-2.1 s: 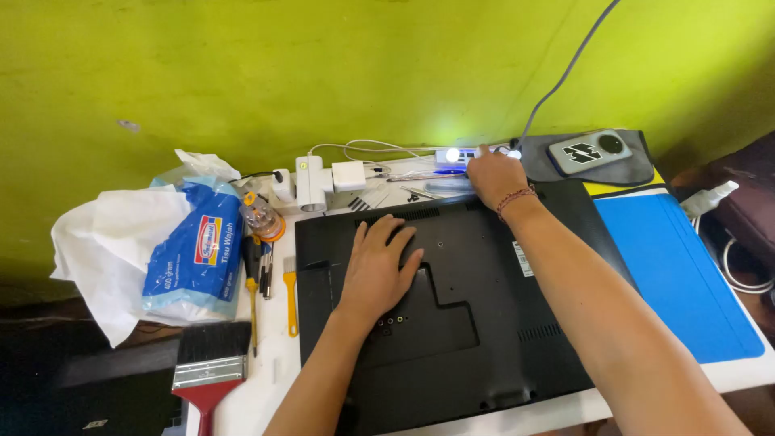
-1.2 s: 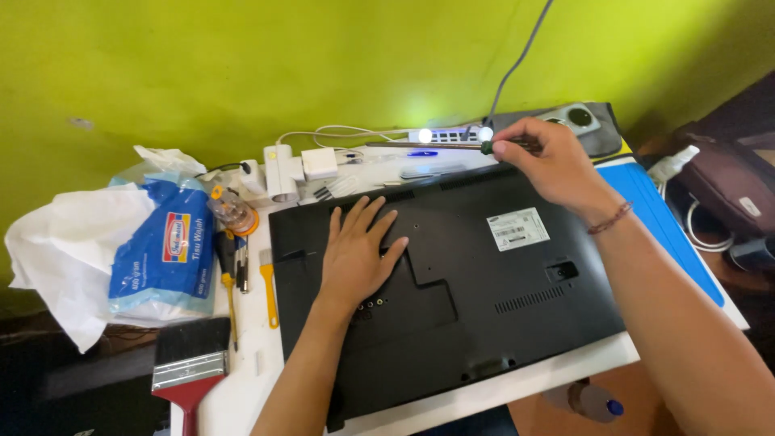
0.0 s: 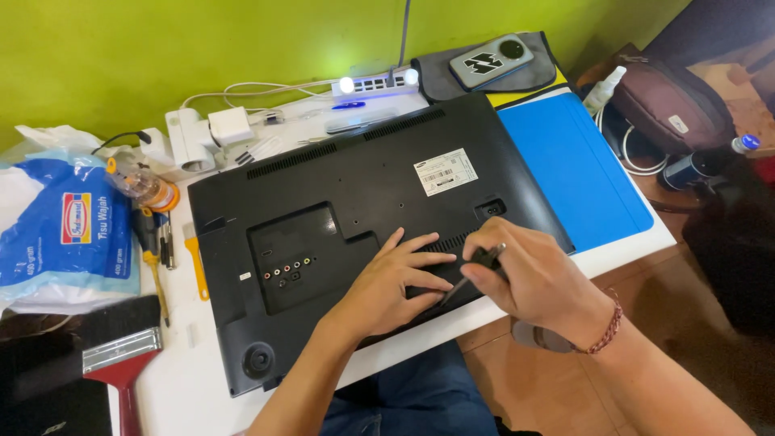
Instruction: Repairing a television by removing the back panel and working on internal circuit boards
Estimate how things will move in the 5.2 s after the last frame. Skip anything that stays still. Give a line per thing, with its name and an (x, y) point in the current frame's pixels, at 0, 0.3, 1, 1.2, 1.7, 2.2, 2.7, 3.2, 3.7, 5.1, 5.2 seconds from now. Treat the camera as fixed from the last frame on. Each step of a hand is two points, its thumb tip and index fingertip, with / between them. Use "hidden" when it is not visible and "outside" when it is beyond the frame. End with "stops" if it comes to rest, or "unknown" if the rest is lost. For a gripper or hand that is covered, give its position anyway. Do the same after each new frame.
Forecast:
long green-handled screwdriver: (470, 274) (477, 293) (475, 285) (465, 283) (473, 289) (474, 284) (472, 283) (468, 278) (470, 274) (479, 277) (481, 280)
left hand: (440, 297)/(451, 293) (435, 305)/(451, 299) (445, 309)/(448, 304) (449, 307)/(446, 306) (445, 311)/(446, 309) (452, 308)/(449, 300) (448, 310)/(446, 303) (447, 305)/(447, 299) (445, 309)/(449, 301) (411, 254)/(438, 254) (410, 254)/(439, 255)
right hand: (471, 264)/(471, 254) (458, 290)/(474, 284) (445, 264)/(485, 291) (462, 295)/(441, 255) (445, 317)/(488, 326) (469, 300)/(487, 276) (481, 300)/(463, 270) (493, 269)/(456, 280) (506, 249)/(453, 289) (518, 262)/(463, 277) (515, 256)/(460, 290)

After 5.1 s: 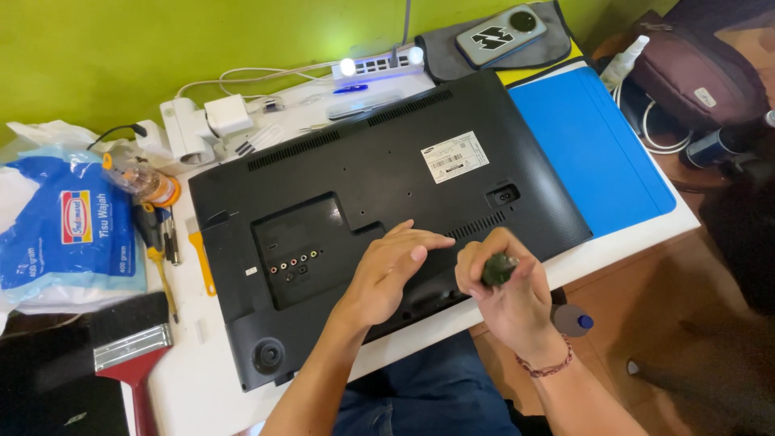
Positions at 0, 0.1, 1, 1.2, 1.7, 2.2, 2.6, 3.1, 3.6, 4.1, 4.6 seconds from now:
long green-handled screwdriver: (494, 271) (497, 275) (492, 274) (492, 277) (493, 273) (494, 265) (494, 269) (493, 273) (494, 261) (497, 259) (527, 258)
left hand: (421, 248)/(449, 246) (420, 247)/(450, 246) (425, 251)/(451, 250) (426, 251)/(452, 249) (427, 251)/(452, 249) (427, 251)/(453, 251) (427, 253)/(454, 252) (428, 252)/(454, 255) (430, 251)/(455, 253) (431, 253)/(456, 254) (442, 271)/(454, 251)
right hand: (537, 256)/(477, 271) (533, 249)/(474, 285) (534, 274)/(485, 259) (503, 287)/(495, 257) (535, 260)/(478, 271) (526, 283)/(485, 247) (529, 267)/(478, 264) (533, 253)/(463, 273) (522, 261)/(484, 249) (537, 243)/(471, 262) (576, 241)/(503, 264)

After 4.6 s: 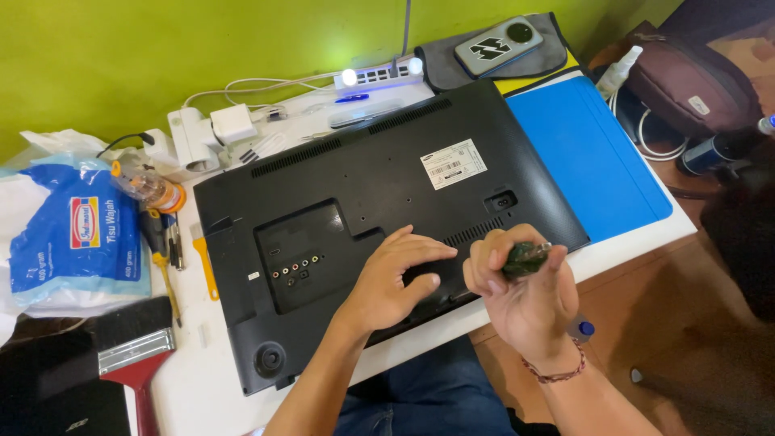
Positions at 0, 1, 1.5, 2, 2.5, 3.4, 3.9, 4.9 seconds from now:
long green-handled screwdriver: (519, 262) (541, 162) (389, 116) (358, 110) (359, 119) stops
small black screw: hidden (404, 232) (270, 178) (296, 139) hidden hidden hidden hidden
left hand: (439, 276)/(451, 256) (405, 237)/(411, 229) (276, 184)/(269, 168) (290, 143)/(296, 138) (303, 128)/(308, 138) (317, 120)/(323, 131) (303, 125)/(309, 123) (320, 84)/(335, 119)
right hand: (567, 245)/(497, 267) (609, 88)/(567, 89) (440, 77)/(424, 93) (405, 86)/(394, 97) stops

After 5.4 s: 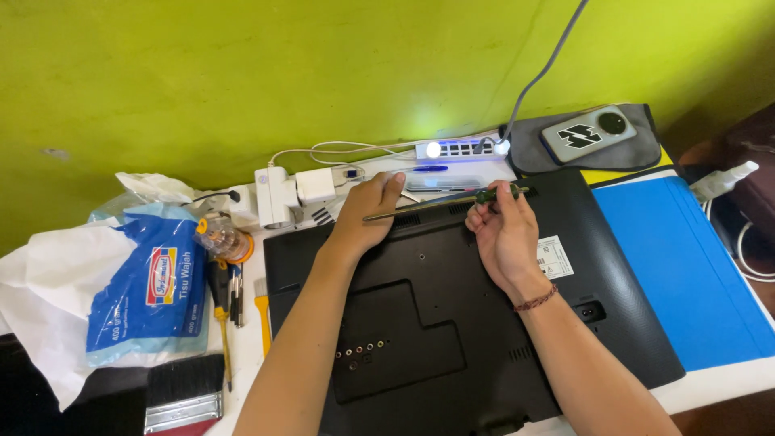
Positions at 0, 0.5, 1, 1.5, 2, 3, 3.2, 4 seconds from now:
long green-handled screwdriver: (448, 203) (451, 207) (450, 219) (452, 226) stops
left hand: (405, 168)/(402, 193) (367, 277)/(366, 244) (362, 335)/(360, 295) (363, 348)/(360, 311) (360, 338)/(358, 313) (355, 342)/(358, 315) (318, 344)/(317, 312) (214, 351)/(247, 349)
right hand: (507, 184)/(491, 188) (507, 189)/(492, 195) (507, 197)/(493, 203) (509, 205)/(495, 211) (507, 202)/(491, 207) (501, 200)/(490, 211) (504, 197)/(493, 208) (496, 200)/(485, 210)

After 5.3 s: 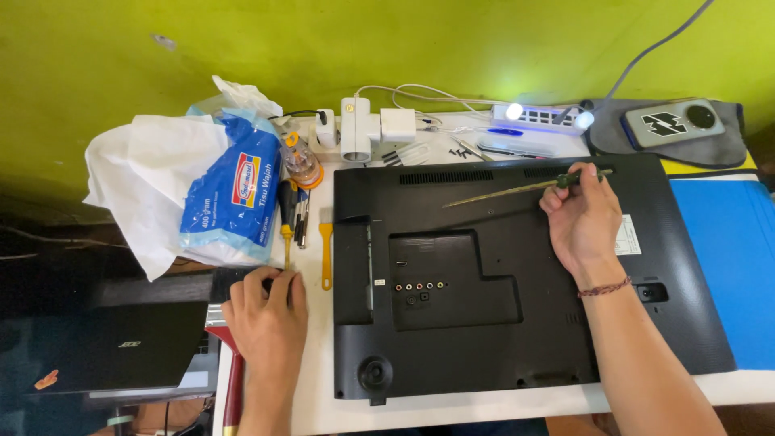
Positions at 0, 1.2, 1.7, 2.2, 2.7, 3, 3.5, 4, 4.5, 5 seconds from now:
long green-handled screwdriver: (528, 189) (580, 152) (531, 117) (521, 121) (546, 120) stops
slim metal craft knife: (469, 149) (469, 149) (469, 149) (469, 149) (469, 149) (463, 148) (466, 131) (430, 230) (442, 240) (449, 246)
small clear plastic cap: hidden hidden hidden hidden hidden hidden hidden (406, 230) (426, 245) (439, 250)
left hand: (294, 273)/(289, 274) (297, 272)/(289, 274) (300, 270)/(295, 274) (302, 271)/(294, 271) (307, 269)/(300, 273) (308, 273)/(303, 273) (307, 278)/(306, 278) (396, 238)/(399, 227) (413, 247)/(418, 241) (428, 255)/(434, 250)
right hand: (588, 164)/(573, 174) (614, 155)/(600, 169) (563, 116)/(556, 124) (556, 125)/(551, 133) (489, 140)/(491, 138) (472, 149)/(468, 151) (473, 139)/(476, 139) (431, 239)/(432, 232) (443, 245)/(448, 240) (449, 249)/(453, 253)

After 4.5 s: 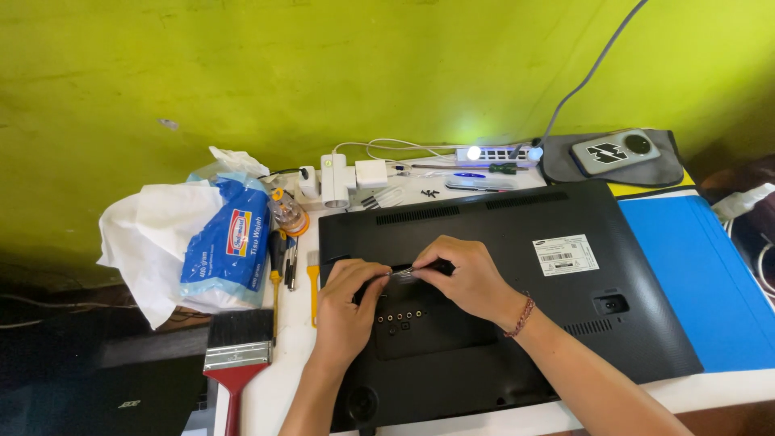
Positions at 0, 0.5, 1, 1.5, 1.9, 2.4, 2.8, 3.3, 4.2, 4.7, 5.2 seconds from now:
slim metal craft knife: (414, 270) (421, 275) (420, 249) (434, 172) (439, 177) stops
small clear plastic cap: (395, 274) (406, 278) (405, 249) (416, 172) (420, 178) (428, 178) (428, 178) hidden hidden hidden hidden
left hand: (384, 277)/(389, 271) (398, 283)/(402, 278) (408, 275)/(395, 240) (407, 285)/(396, 257) (405, 282)/(398, 259) (389, 272)/(396, 261) (323, 280)/(328, 272) (305, 292)/(305, 287) (308, 296)/(309, 284) (309, 294)/(310, 285) (312, 286)/(311, 284)
right hand: (413, 274)/(416, 269) (416, 276)/(419, 279) (429, 254)/(422, 246) (447, 176)/(435, 171) (450, 176)/(440, 172) (506, 210)/(500, 207) (509, 228)/(505, 223) (394, 251)/(396, 218) (331, 265)/(348, 213) (335, 266)/(352, 221) (337, 271)/(346, 239)

